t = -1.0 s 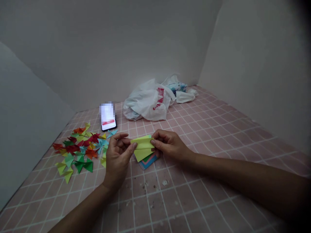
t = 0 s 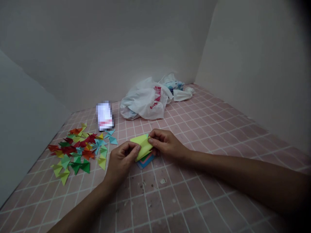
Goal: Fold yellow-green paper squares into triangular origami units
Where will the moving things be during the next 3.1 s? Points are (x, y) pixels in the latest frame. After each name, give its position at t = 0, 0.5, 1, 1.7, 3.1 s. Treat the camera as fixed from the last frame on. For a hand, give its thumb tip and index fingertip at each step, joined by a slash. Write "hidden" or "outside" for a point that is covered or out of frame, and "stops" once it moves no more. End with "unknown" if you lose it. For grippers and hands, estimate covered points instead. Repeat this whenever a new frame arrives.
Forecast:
left hand: (140, 147)/(140, 152) (142, 149)/(143, 155) (141, 147)/(139, 156) (144, 148)/(142, 158) (139, 145)/(138, 149)
right hand: (147, 141)/(150, 144) (146, 145)/(149, 149) (146, 138)/(151, 145) (143, 147)/(146, 151) (147, 140)/(151, 144)

